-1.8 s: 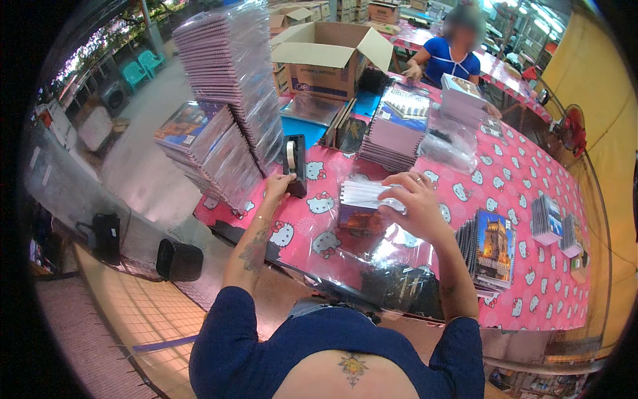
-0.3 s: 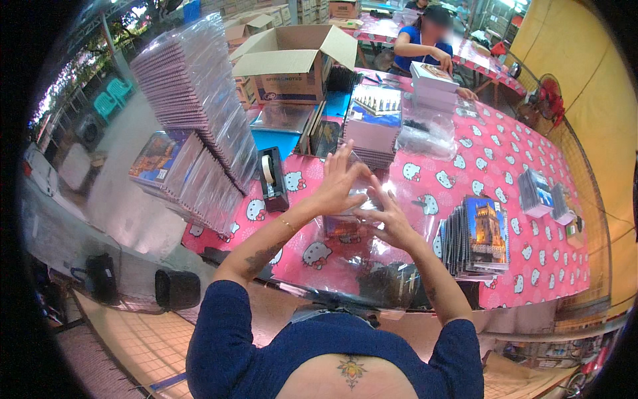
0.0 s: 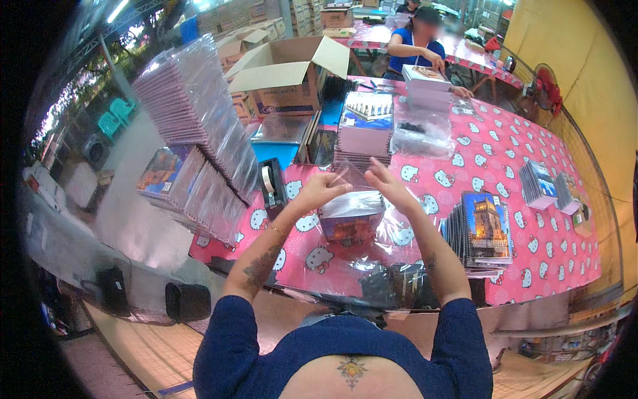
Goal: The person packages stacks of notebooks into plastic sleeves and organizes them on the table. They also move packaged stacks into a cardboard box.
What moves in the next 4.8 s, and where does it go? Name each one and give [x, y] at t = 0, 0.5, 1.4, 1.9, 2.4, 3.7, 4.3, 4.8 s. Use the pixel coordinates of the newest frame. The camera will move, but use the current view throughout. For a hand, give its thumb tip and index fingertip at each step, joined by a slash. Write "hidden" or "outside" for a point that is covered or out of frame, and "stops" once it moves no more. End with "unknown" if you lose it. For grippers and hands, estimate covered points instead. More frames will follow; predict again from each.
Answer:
left hand: [349, 191]/[342, 191] [344, 192]/[344, 173] [340, 201]/[331, 175] [270, 196]/[263, 196] [269, 205]/[264, 204] [361, 226]/[355, 188] [324, 230]/[311, 198] [274, 209]/[275, 210]
right hand: [367, 173]/[371, 162] [352, 182]/[345, 171] [356, 204]/[357, 183] [354, 188]/[352, 184] [359, 191]/[357, 187] [370, 243]/[354, 242] [370, 236]/[384, 206] [355, 221]/[356, 201]

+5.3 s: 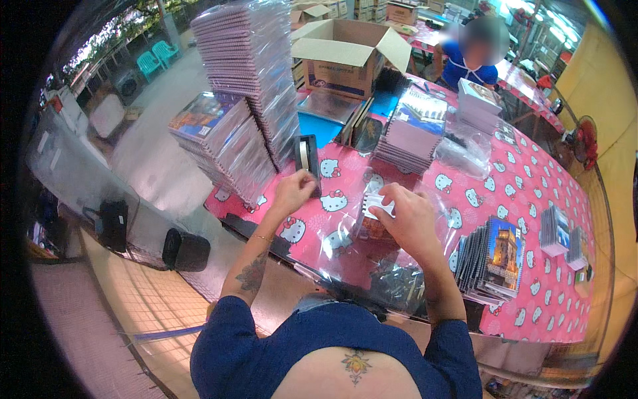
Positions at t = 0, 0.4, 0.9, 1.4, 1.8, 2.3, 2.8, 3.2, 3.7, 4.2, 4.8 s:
plastic-wrapped stack of spiral notebooks: [381, 211] [383, 215] [386, 221] [394, 221] [395, 219] [391, 219] stops
left hand: [313, 184]/[311, 182] [368, 188]/[377, 180] [402, 199]/[410, 197] [399, 223]/[410, 202] [409, 185]/[424, 165] [377, 216]/[389, 192] [386, 210]/[386, 187] [399, 188]/[397, 189] [305, 178]/[304, 176] [378, 187]/[374, 180] [358, 228]/[361, 190]
right hand: [373, 208]/[383, 196] [373, 210]/[375, 189] [395, 242]/[394, 219] [416, 191]/[419, 178] [402, 183]/[403, 175] [401, 228]/[403, 194] [401, 220]/[405, 207] [405, 208]/[407, 193] [407, 205]/[408, 193] [407, 206]/[408, 191] [396, 238]/[418, 209]

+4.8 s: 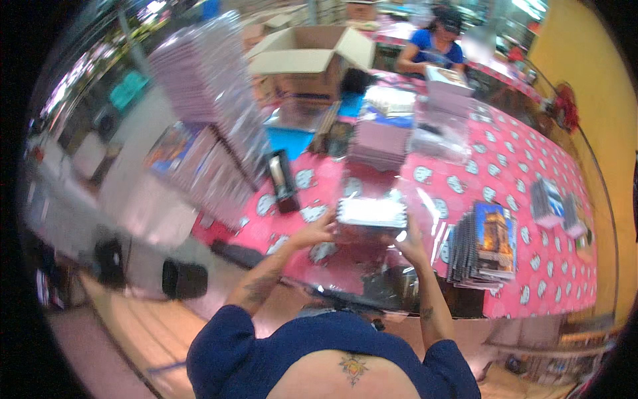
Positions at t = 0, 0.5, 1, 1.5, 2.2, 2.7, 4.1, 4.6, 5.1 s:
plastic-wrapped stack of spiral notebooks: [371, 220] [171, 133] [179, 133] [174, 137] stops
stack of spiral notebooks with tower covers: [493, 239] [493, 239] [496, 242] [486, 235] [482, 230] [498, 224] [374, 243] stops
left hand: [341, 235]/[340, 197] [147, 146]/[133, 150] [173, 142]/[166, 137] [468, 247]/[460, 247] [463, 244]/[459, 246] [456, 246]/[479, 236] [355, 259]/[351, 215] [351, 255]/[345, 214] [374, 272]/[383, 215]
right hand: [381, 240]/[400, 207] [480, 220]/[494, 193] [510, 247]/[510, 247] [501, 236]/[503, 240] [494, 233]/[498, 227] [523, 229]/[513, 220] [383, 262]/[408, 231] [373, 261]/[404, 233] [367, 260]/[393, 231]

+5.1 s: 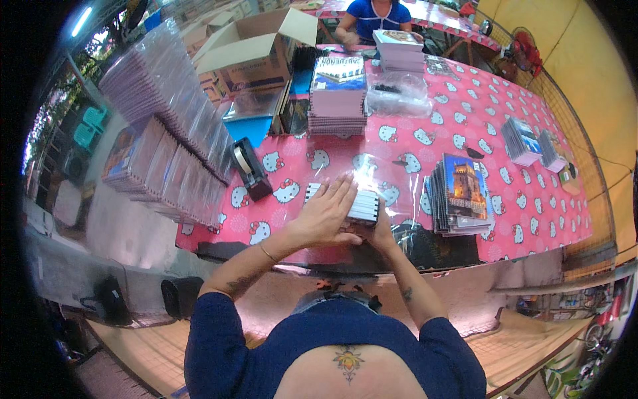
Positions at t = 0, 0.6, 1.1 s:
stack of spiral notebooks with tower covers: [344, 206] [295, 178] [342, 190]
clear plastic sleeve: [354, 180] [354, 180] [382, 204]
left hand: [356, 237]/[350, 178] [278, 178]/[269, 170] [321, 190]/[326, 192]
right hand: [348, 228]/[366, 193] [352, 219]/[360, 187] [378, 202]/[381, 191]

